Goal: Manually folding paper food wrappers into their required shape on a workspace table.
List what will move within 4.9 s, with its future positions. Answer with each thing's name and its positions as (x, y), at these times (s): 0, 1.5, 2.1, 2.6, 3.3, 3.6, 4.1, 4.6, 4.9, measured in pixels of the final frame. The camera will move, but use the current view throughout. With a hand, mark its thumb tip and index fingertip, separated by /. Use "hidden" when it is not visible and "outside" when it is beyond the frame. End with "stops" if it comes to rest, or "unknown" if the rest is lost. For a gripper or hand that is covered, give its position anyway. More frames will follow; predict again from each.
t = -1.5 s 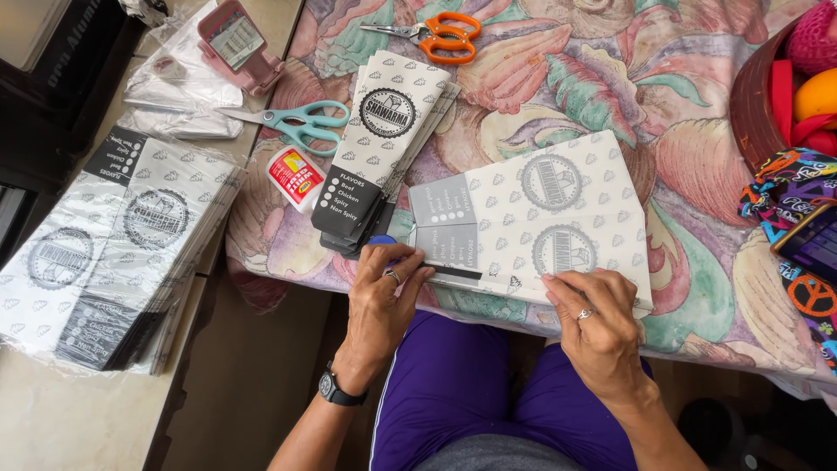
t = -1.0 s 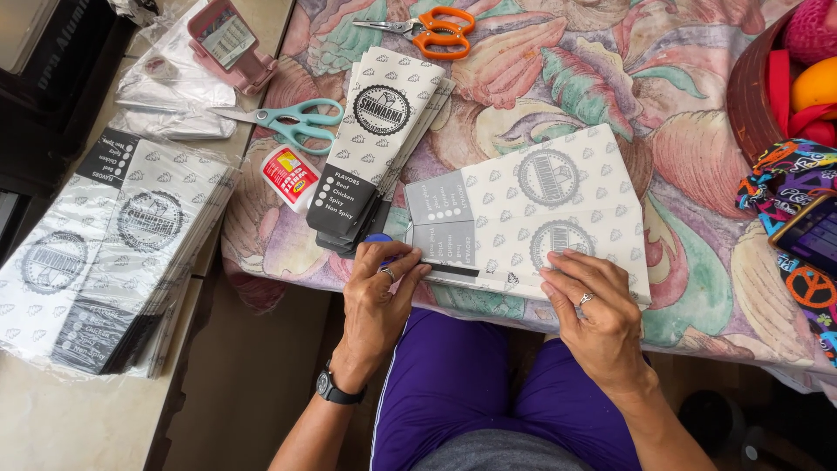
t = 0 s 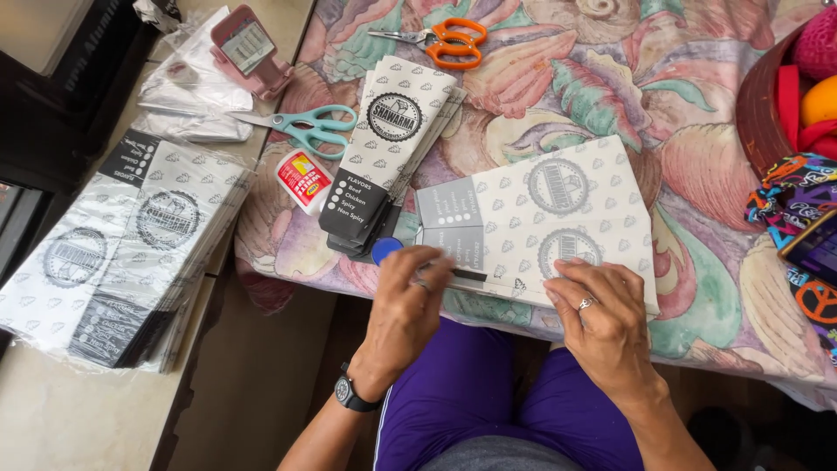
printed shawarma paper wrapper: (543, 228) (541, 221) (541, 218) (542, 219) (536, 234) (537, 242) stops
left hand: (449, 273)/(451, 259) (447, 258)/(456, 259) (493, 299)/(494, 282) (512, 304)/(501, 263) (509, 301)/(499, 261) (505, 297)/(499, 266) (465, 260)/(467, 260) (465, 260)/(464, 264) (459, 254)/(463, 265)
right hand: (550, 287)/(548, 281) (540, 285)/(540, 282) (542, 272)/(539, 276) (533, 183)/(537, 184) (536, 248)/(542, 246) (526, 265)/(530, 266) (525, 271)/(530, 271) (582, 284)/(578, 287) (588, 288)/(580, 289)

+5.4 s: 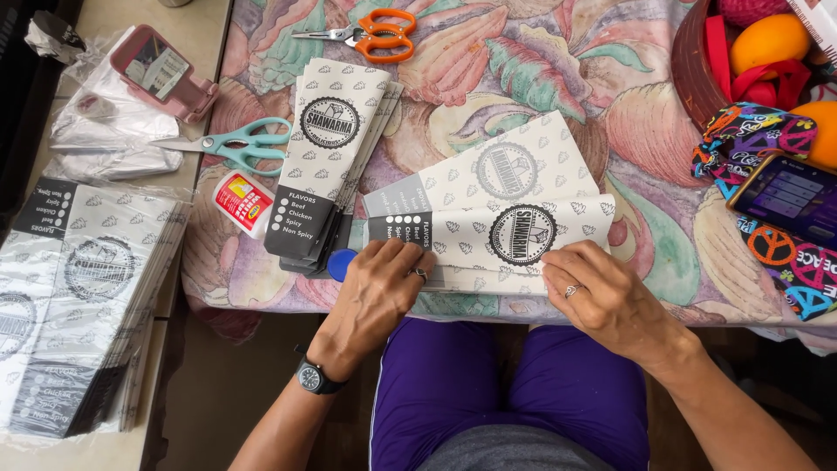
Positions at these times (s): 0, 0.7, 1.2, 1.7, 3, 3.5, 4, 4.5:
blue bottle cap: (343, 264) (343, 264) (343, 264) hidden (581, 189) (648, 245) (641, 233) (641, 233)
left hand: (409, 258)/(416, 277) (418, 278)/(441, 259) (483, 317)/(478, 260) (457, 322)/(455, 293) (471, 316)/(480, 260) (470, 319)/(479, 262) (478, 297)/(478, 253) (440, 261)/(462, 246)
right hand: (549, 268)/(545, 270) (571, 273)/(552, 269) (544, 301)/(543, 275) (331, 275)/(327, 266) (578, 205)/(567, 189) (644, 259)/(638, 236) (588, 270)/(587, 268) (596, 263)/(584, 265)

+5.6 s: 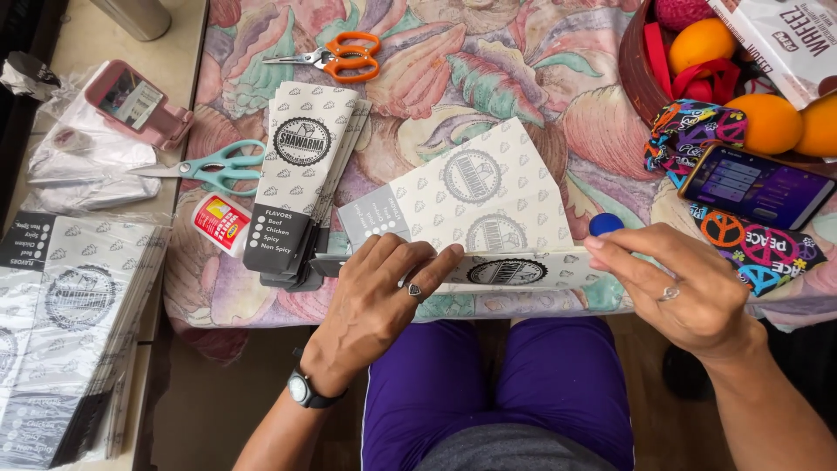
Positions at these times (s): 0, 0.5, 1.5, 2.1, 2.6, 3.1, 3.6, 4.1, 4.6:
printed shawarma paper wrapper: (471, 267) (468, 247) (459, 236) (458, 235) (452, 237) (457, 238) (453, 235) (451, 235) (457, 240)
blue bottle cap: (605, 228) (605, 228) (605, 228) (605, 228) (476, 223) (556, 196) (397, 220) (454, 209) (600, 210)
left hand: (431, 272)/(458, 247) (433, 258)/(457, 236) (443, 263)/(442, 267) (457, 290)/(495, 260) (449, 293)/(496, 262) (451, 290)/(495, 261) (462, 293)/(497, 267) (459, 290)/(493, 266) (462, 277)/(493, 265)
right hand: (596, 252)/(595, 243) (609, 232)/(600, 235) (546, 273)/(542, 274) (569, 264)/(564, 262) (473, 243)/(465, 225) (552, 215)/(547, 197) (396, 238)/(386, 229) (453, 227)/(443, 216) (595, 220)/(593, 207)

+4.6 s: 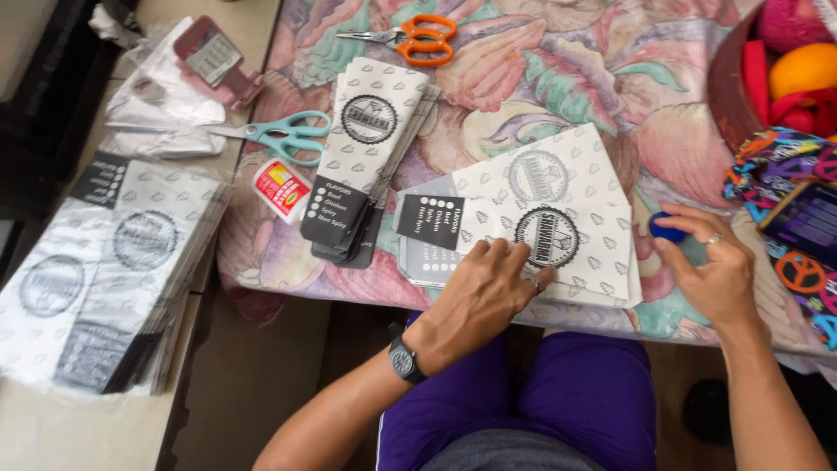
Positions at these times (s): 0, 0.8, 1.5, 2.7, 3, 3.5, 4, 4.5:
printed shawarma paper wrapper: (518, 234) (354, 152) (360, 156) stops
printed shawarma paper wrapper: (521, 187) (521, 187) (521, 187) (528, 215) stops
left hand: (515, 273)/(550, 265) (313, 153)/(331, 142) (391, 203)/(351, 136) (435, 292)/(411, 221) (438, 284)/(419, 235) (442, 281)/(419, 248) stops
right hand: (660, 236)/(661, 222) (656, 235)/(661, 220) (658, 239)/(679, 217) (612, 306)/(632, 282) (608, 304)/(633, 281) (570, 292)/(565, 283) (566, 287)/(564, 282) (569, 283)/(564, 282)

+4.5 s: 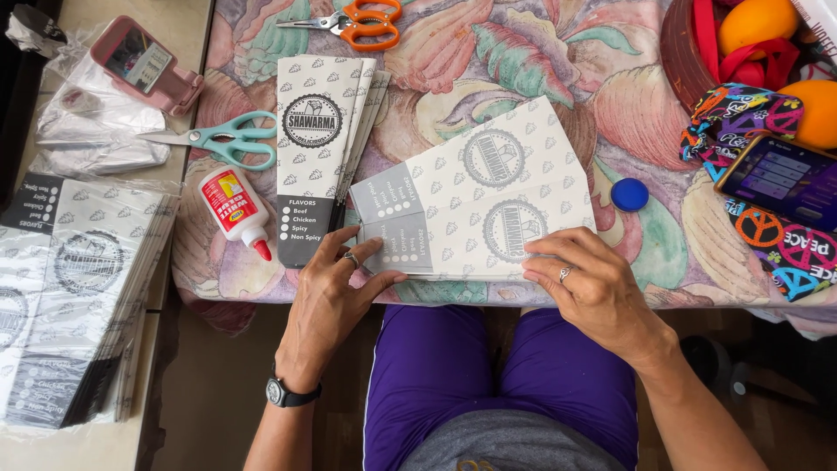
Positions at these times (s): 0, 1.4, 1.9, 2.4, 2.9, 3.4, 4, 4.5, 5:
left hand: (402, 274)/(377, 244) (392, 274)/(386, 262) (389, 273)/(382, 263) (389, 272)/(384, 263) (393, 273)/(387, 262) (392, 258)/(384, 253) (373, 267)/(386, 259) (382, 270)/(379, 264) (380, 271)/(379, 267)
right hand: (529, 266)/(524, 266) (519, 272)/(524, 267) (519, 274)/(523, 267) (521, 271)/(523, 270) (520, 262)/(527, 267) (517, 270)/(522, 269) (498, 277)/(502, 267) (444, 269)/(445, 271) (441, 269)/(441, 271)

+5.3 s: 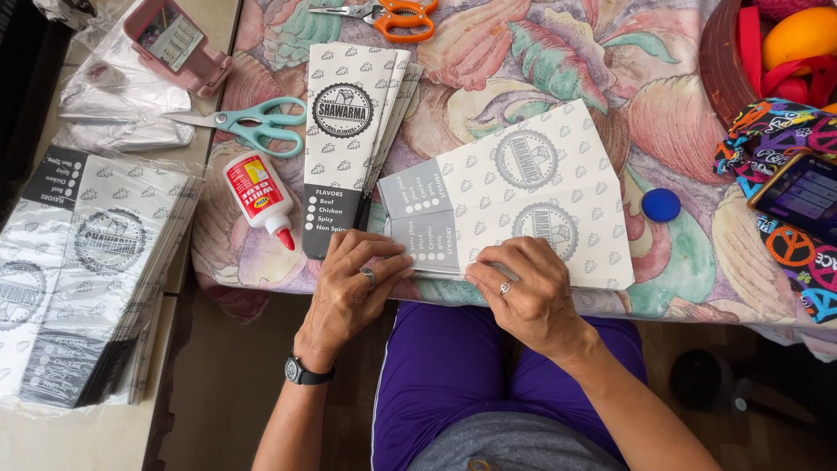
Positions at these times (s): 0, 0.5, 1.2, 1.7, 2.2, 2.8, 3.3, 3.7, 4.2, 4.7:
left hand: (408, 264)/(409, 263) (406, 258)/(401, 260) (410, 251)/(398, 260) (401, 257)/(419, 257) (407, 304)/(446, 261) (467, 310)/(479, 266) (448, 294)/(499, 265) (431, 283)/(508, 267) (435, 286)/(514, 262) (423, 285)/(514, 262)
right hand: (470, 269)/(473, 273) (471, 265)/(476, 271) (475, 255)/(477, 260) (475, 262)/(473, 262) (520, 266)/(524, 266) (515, 265)/(516, 261) (563, 268)/(570, 262) (557, 271)/(557, 264) (580, 270)/(592, 270) (602, 273)/(619, 262)

